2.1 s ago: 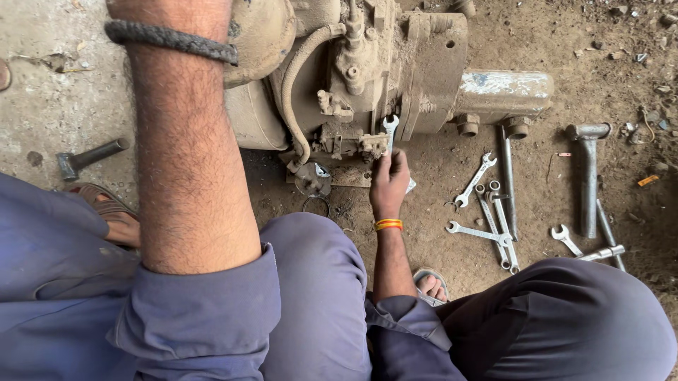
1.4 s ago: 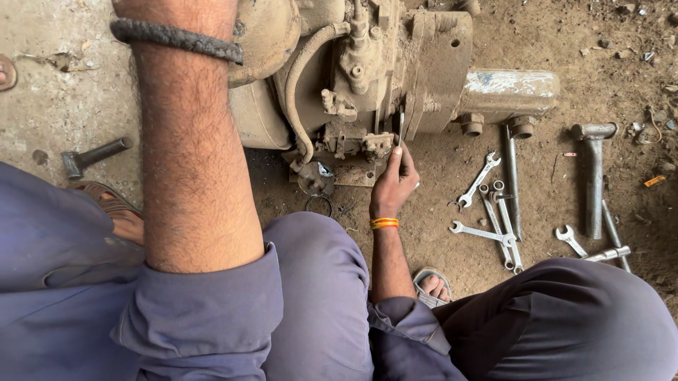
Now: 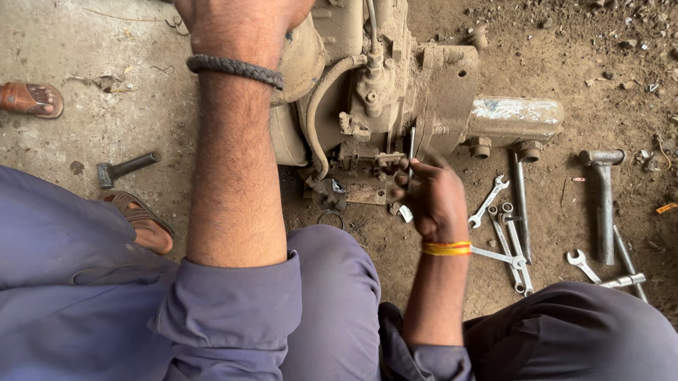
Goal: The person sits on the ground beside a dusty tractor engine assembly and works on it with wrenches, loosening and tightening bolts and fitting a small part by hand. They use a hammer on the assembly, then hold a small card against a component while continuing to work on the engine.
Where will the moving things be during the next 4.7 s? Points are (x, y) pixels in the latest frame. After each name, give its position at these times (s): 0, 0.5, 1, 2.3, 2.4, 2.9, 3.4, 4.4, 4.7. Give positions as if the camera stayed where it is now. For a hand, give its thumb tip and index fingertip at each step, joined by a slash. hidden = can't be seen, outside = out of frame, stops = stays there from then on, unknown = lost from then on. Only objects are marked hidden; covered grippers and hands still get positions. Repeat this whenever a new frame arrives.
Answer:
silver open-ended wrench: (410, 173) (430, 134) (440, 154) (408, 157) (408, 158) (409, 166) (473, 125) (485, 107) (489, 101)
left hand: outside outside outside outside outside outside outside (436, 128)/(431, 140) (425, 125)/(417, 146)
right hand: (420, 162)/(426, 150) (420, 123)/(413, 118) (454, 144)/(446, 155) (411, 146)/(407, 155) (411, 147)/(407, 155) (409, 159)/(408, 145) (447, 132)/(455, 113) outside (479, 117)/(477, 112)

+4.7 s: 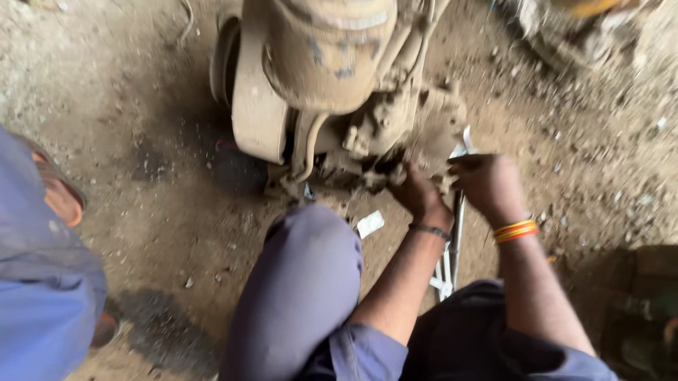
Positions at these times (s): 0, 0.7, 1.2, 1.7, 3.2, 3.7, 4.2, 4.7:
silver open-ended wrench: (466, 159) (459, 161) (447, 156) (436, 179) (385, 188) (389, 188) (431, 177) (387, 190)
left hand: (407, 160)/(390, 174) (397, 158)/(401, 172) (386, 159)/(392, 158) (428, 172)/(439, 175) (385, 187)/(388, 190) (394, 187)/(399, 200) (437, 178)/(444, 182) (386, 194)/(395, 201)
right hand: (456, 169)/(453, 164) (436, 172)/(428, 170) (428, 169)/(425, 164) (439, 192)/(425, 179) (432, 170)/(433, 162) stops

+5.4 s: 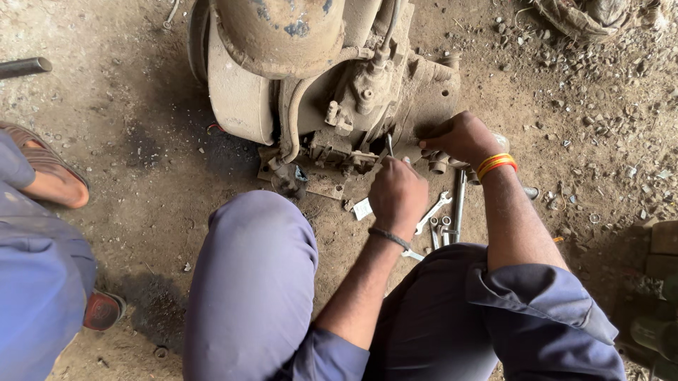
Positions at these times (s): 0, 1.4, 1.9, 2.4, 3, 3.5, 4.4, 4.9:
silver open-ended wrench: (393, 166) (388, 176) (399, 174) (411, 165) (414, 169) (418, 171) (402, 176) (411, 171)
left hand: (403, 161)/(402, 170) (387, 161)/(388, 157) (413, 151)/(385, 138) (429, 143)/(392, 134) (429, 140)/(420, 146) (429, 138)/(405, 137) (423, 152)/(395, 150) (436, 147)/(387, 139)
right hand: (424, 144)/(427, 139) (419, 142)/(422, 135) (421, 141)/(423, 134) (428, 133)/(432, 129) (435, 135)/(436, 130) (434, 134)/(431, 127) (427, 143)/(428, 136) (431, 141)/(430, 136)

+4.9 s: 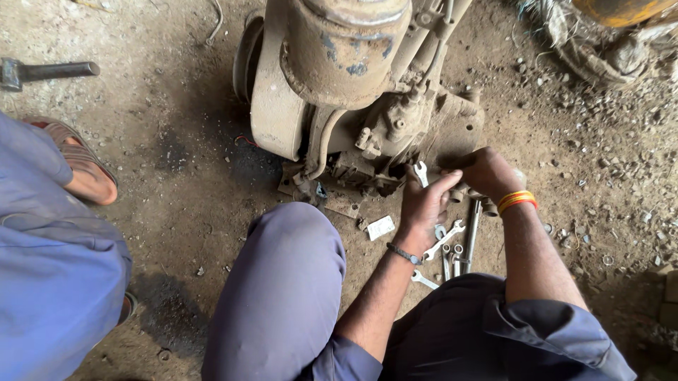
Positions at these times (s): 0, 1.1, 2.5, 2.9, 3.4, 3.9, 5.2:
silver open-ended wrench: (430, 199) (450, 204) (424, 199) (435, 205) (434, 201) (423, 201) (424, 201)
left hand: (458, 178)/(407, 165) (480, 179)/(452, 168) (451, 172)/(436, 175) (464, 180)/(423, 168) (469, 181)/(418, 154) (445, 175)/(430, 172) (444, 175)/(438, 185)
right hand: (449, 171)/(448, 165) (441, 172)/(442, 166) (448, 169)/(447, 168) (442, 171)/(435, 158) (451, 172)/(446, 166) stops

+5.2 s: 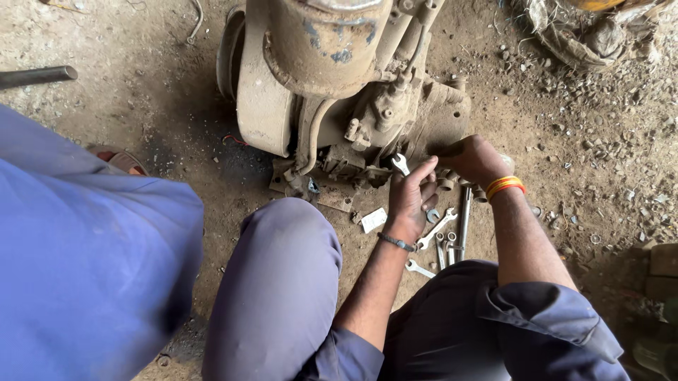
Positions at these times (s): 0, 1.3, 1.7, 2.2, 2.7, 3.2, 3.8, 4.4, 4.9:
silver open-ended wrench: (416, 189) (394, 189) (388, 182) (390, 182) (393, 179) (403, 183) (396, 181) (393, 180) (398, 177)
left hand: (434, 163)/(429, 172) (398, 186)/(398, 183) (392, 182)/(394, 183) (393, 185)/(393, 181) (395, 178)/(389, 179) (402, 174)/(409, 178) (400, 186)/(406, 184) (390, 185)/(405, 187) (395, 178)/(409, 182)

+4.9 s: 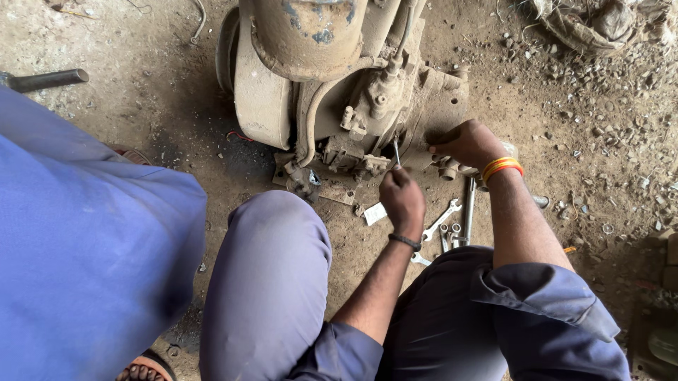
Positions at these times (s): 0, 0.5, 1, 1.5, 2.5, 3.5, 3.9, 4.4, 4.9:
silver open-ended wrench: (399, 168) (413, 171) (400, 175) (400, 173) (403, 169) (398, 176) (391, 174) (404, 183) (407, 176)
left hand: (396, 169)/(410, 172) (413, 174)/(423, 174) (400, 179)/(401, 177) (400, 171)/(397, 173) (403, 159)/(416, 164) (393, 176)/(407, 181) (387, 173)/(399, 175) (407, 163)/(419, 186) (410, 163)/(399, 149)

